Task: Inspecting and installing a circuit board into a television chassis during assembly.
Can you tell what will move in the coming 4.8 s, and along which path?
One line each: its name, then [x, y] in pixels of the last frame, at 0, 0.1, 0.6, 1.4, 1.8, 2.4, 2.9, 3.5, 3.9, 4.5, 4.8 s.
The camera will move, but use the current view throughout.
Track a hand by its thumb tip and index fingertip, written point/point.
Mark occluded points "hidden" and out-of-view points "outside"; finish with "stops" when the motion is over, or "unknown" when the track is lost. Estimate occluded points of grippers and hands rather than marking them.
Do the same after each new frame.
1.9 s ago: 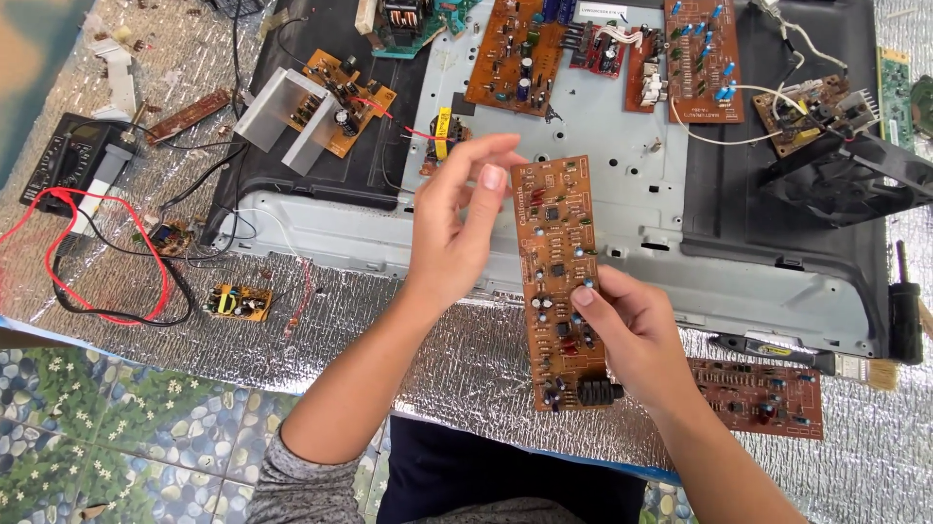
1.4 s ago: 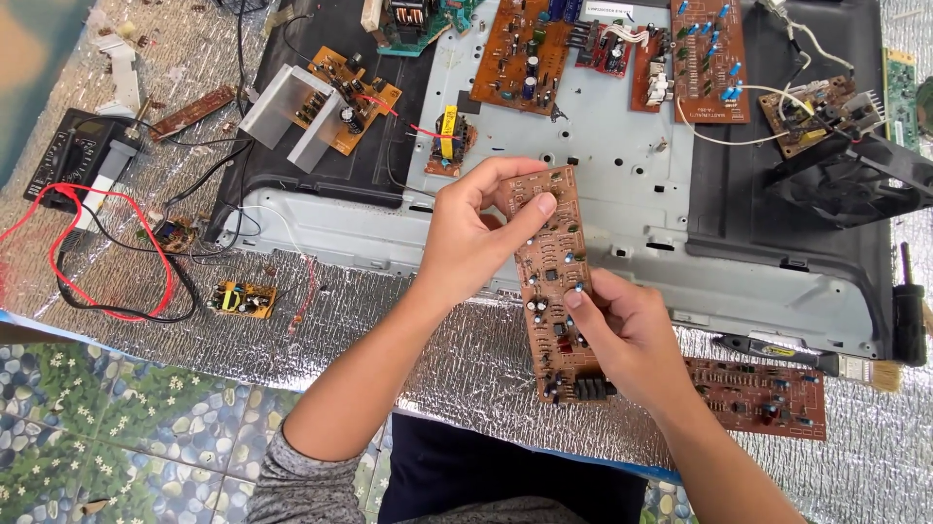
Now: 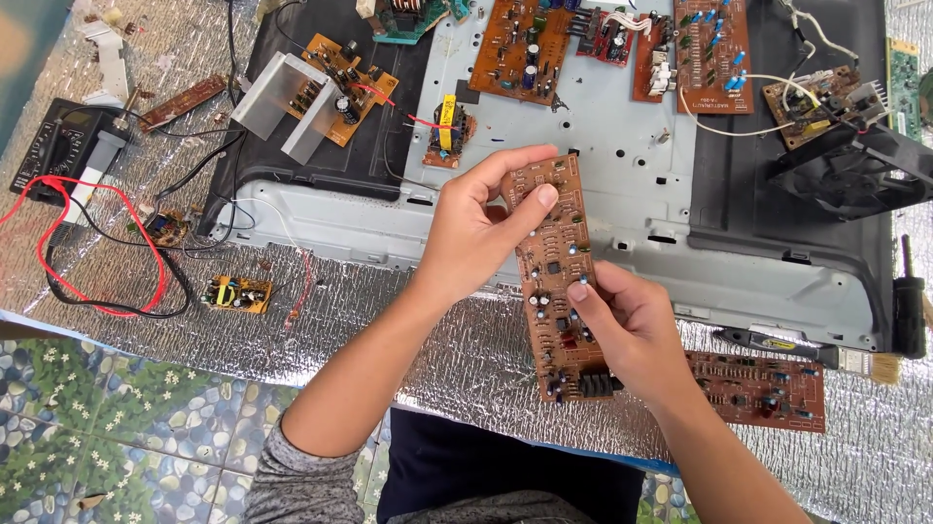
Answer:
long brown circuit board labeled California: [557, 268] [561, 263] [584, 251] [579, 251] [582, 251] [600, 242] [601, 241] [621, 250] [625, 252] [565, 175] [582, 166]
left hand: [545, 191]/[548, 152] [544, 186]/[544, 143] [559, 203]/[561, 178] [558, 204]/[557, 192] [558, 200]/[560, 186] [574, 226]/[581, 217] [585, 246]/[574, 228] [598, 270]/[597, 239] [599, 277]/[603, 239] [542, 198]/[532, 164] [569, 224]/[549, 207]
right hand: [573, 278]/[564, 316] [578, 276]/[567, 312] [594, 262]/[578, 294] [595, 265]/[578, 292] [594, 261]/[579, 285] [616, 262]/[585, 263] [626, 260]/[594, 245] [648, 258]/[621, 270] [653, 259]/[628, 281] [616, 283]/[598, 259] [640, 265]/[619, 241]

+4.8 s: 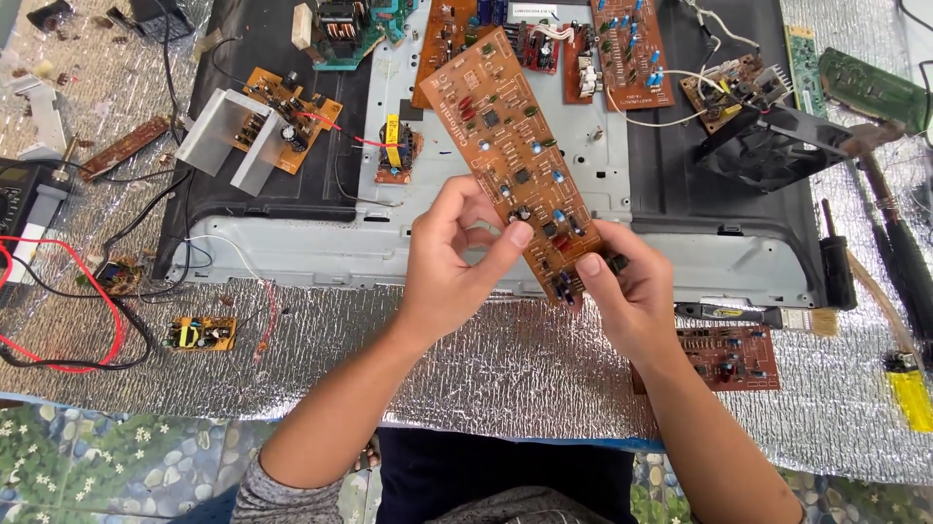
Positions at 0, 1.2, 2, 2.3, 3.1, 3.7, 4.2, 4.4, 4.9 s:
long brown circuit board labeled California: [522, 169] [565, 194] [560, 192] [562, 200] [577, 210] [573, 210] [569, 208] [573, 208] [572, 187]
left hand: [516, 224]/[497, 210] [543, 261]/[541, 226] [546, 260]/[537, 219] [549, 261]/[543, 218] [557, 270]/[557, 230] [549, 267]/[547, 247] [551, 263]/[552, 225] [553, 266]/[548, 246] [553, 259]/[546, 215]
right hand: [588, 254]/[567, 235] [583, 251]/[584, 243] [583, 256]/[595, 244] [575, 253]/[572, 253] [578, 263]/[578, 264] [576, 261]/[576, 254] [577, 259]/[577, 252] [578, 263]/[579, 254] [579, 266]/[632, 198]

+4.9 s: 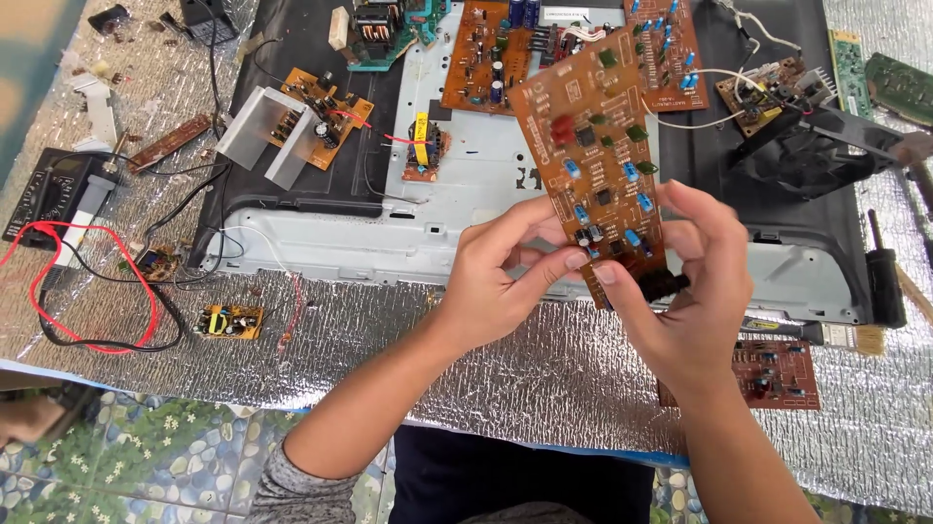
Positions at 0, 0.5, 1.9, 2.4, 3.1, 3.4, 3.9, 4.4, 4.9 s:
long brown circuit board labeled California: [601, 185] [606, 181] [593, 209] [590, 206] [587, 196] [583, 197] [579, 197] stops
left hand: [578, 258]/[572, 213] [579, 251]/[580, 212] [570, 271]/[587, 202] [563, 267]/[578, 206] [563, 258]/[563, 241] [564, 258]/[566, 242] [564, 255]/[568, 236] [569, 255]/[571, 236] [553, 225]/[510, 144]
right hand: [606, 265]/[663, 196] [596, 255]/[605, 229] [586, 275]/[602, 259] [584, 269]/[601, 259] [586, 263]/[598, 251] [583, 255]/[592, 227] [582, 252]/[585, 217] [585, 252]/[592, 215] [617, 246]/[616, 192]

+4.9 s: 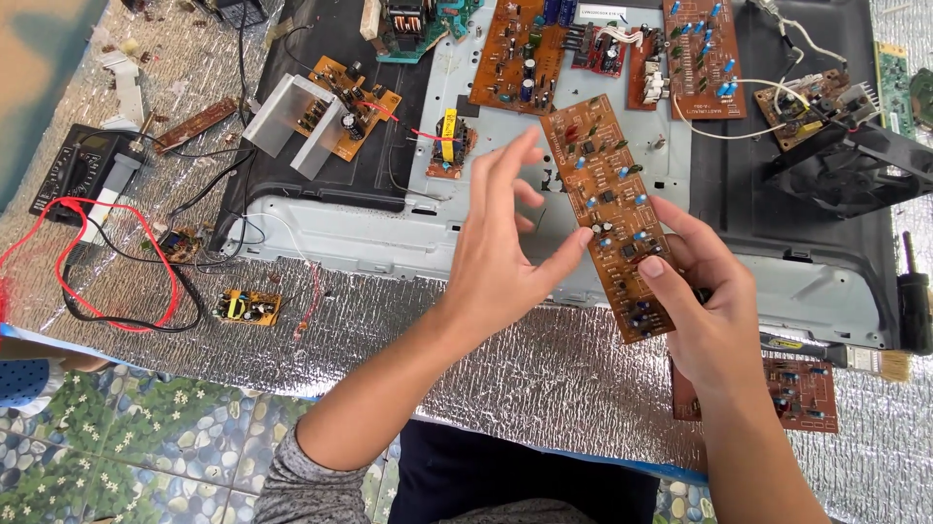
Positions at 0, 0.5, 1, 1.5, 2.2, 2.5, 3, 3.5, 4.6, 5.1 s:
long brown circuit board labeled California: [608, 210] [598, 211] [595, 209] [595, 210] [595, 215] [593, 213] [593, 213] [601, 214] [599, 196] [609, 190]
left hand: [585, 232]/[546, 147] [579, 237]/[582, 228] [571, 231]/[580, 231] [571, 231]/[584, 230] [571, 234]/[579, 243] [565, 235]/[574, 247] [566, 235]/[575, 244] [569, 238]/[578, 241] [569, 220]/[576, 224] [574, 215]/[584, 218]
right hand: [647, 257]/[648, 201] [628, 263]/[637, 206] [619, 267]/[634, 207] [623, 267]/[638, 206] [612, 269]/[631, 203] [607, 270]/[625, 203] [611, 266]/[628, 198] [622, 272]/[642, 207] [619, 255]/[638, 185] [619, 263]/[651, 194]

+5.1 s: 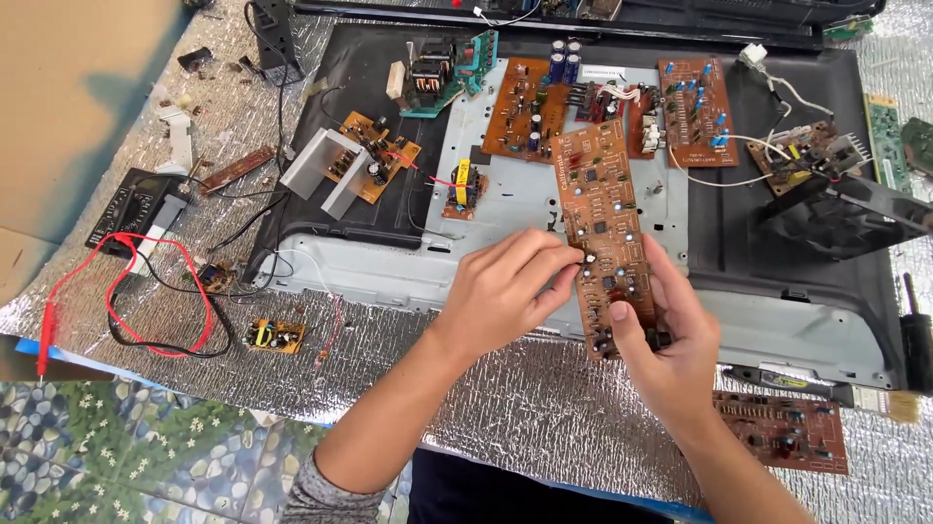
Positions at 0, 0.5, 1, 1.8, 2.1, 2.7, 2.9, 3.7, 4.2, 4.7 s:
long brown circuit board labeled California: [604, 236] [599, 233] [599, 231] [599, 230] [604, 228] [615, 234] [623, 232] [644, 235] [643, 241] [645, 242]
left hand: [571, 258]/[580, 261] [566, 260]/[558, 280] [563, 258]/[568, 270] [560, 259]/[571, 263] [559, 259]/[578, 257] [524, 248]/[514, 292] [536, 236]/[513, 199] [595, 288]/[604, 285] [597, 293]/[595, 291] [594, 298]/[594, 295]
right hand: [616, 303]/[643, 240] [605, 307]/[637, 244] [609, 307]/[637, 245] [613, 303]/[638, 245] [621, 301]/[644, 243] [644, 296]/[656, 235] [651, 299]/[662, 233] [628, 325]/[688, 257] [632, 335]/[685, 274] [632, 338]/[688, 276]

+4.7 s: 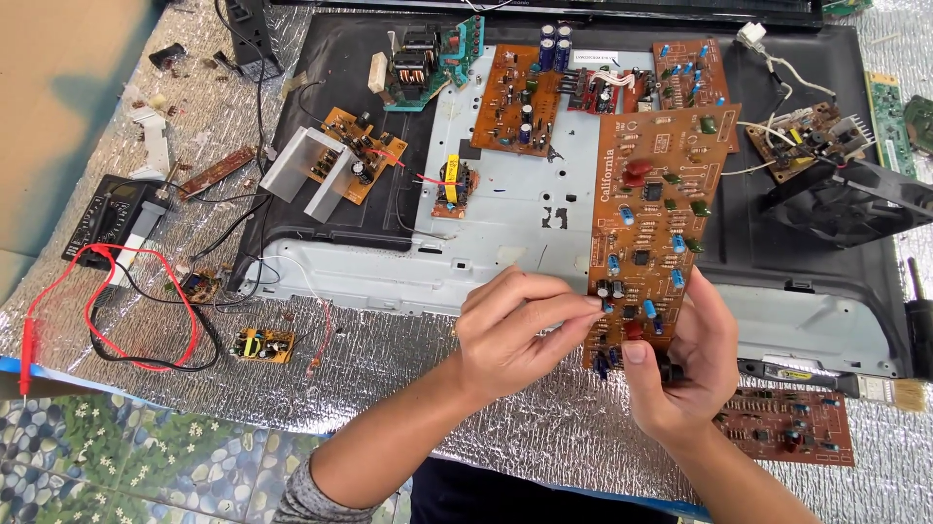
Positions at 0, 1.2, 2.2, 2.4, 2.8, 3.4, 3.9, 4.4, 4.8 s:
long brown circuit board labeled California: [647, 243] [634, 248] [618, 233] [621, 234] [621, 231] [625, 231] [618, 230] [619, 230] [624, 235]
left hand: [595, 305]/[595, 303] [615, 317]/[607, 308] [599, 281]/[592, 285] [601, 284]/[594, 283] [598, 282]/[593, 273] [604, 283]/[598, 275] [602, 282]/[592, 272] [606, 284]/[596, 278] [607, 299]/[590, 299]
right hand: [635, 343]/[693, 277] [626, 343]/[686, 289] [606, 316]/[662, 273] [608, 316]/[665, 272] [609, 314]/[666, 268] [615, 312]/[670, 265] [613, 312]/[666, 263] [618, 317]/[668, 266] [627, 329]/[677, 276]

